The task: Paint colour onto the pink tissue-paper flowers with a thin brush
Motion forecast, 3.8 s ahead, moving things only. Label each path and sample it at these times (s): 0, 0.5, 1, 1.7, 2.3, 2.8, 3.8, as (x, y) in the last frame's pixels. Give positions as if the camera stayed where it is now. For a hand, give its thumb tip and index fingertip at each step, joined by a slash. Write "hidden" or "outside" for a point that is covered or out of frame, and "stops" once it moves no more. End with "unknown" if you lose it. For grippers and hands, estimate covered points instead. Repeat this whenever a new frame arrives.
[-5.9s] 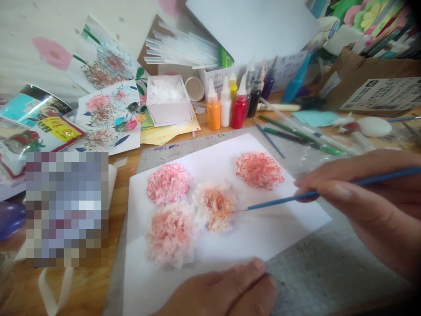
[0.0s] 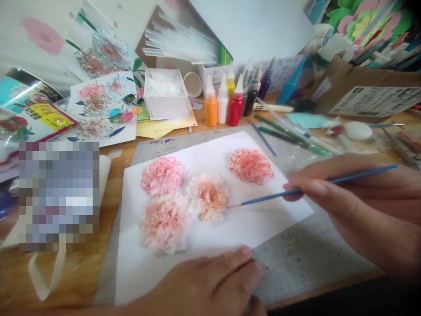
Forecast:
thin blue paintbrush: (313, 188) (313, 188) (316, 187) (328, 186) (317, 189) (326, 189) (340, 195)
left hand: (264, 306)/(262, 271) (265, 301)/(264, 273) (262, 308)/(258, 272) (270, 309)/(265, 266) (277, 315)/(268, 262) outside/(265, 281) outside/(258, 307)
right hand: (300, 185)/(294, 186) (297, 187)/(292, 185) (299, 187)/(292, 186) (306, 189)/(297, 183) (305, 192)/(297, 190) (321, 185)/(311, 183) (327, 196)/(318, 191)

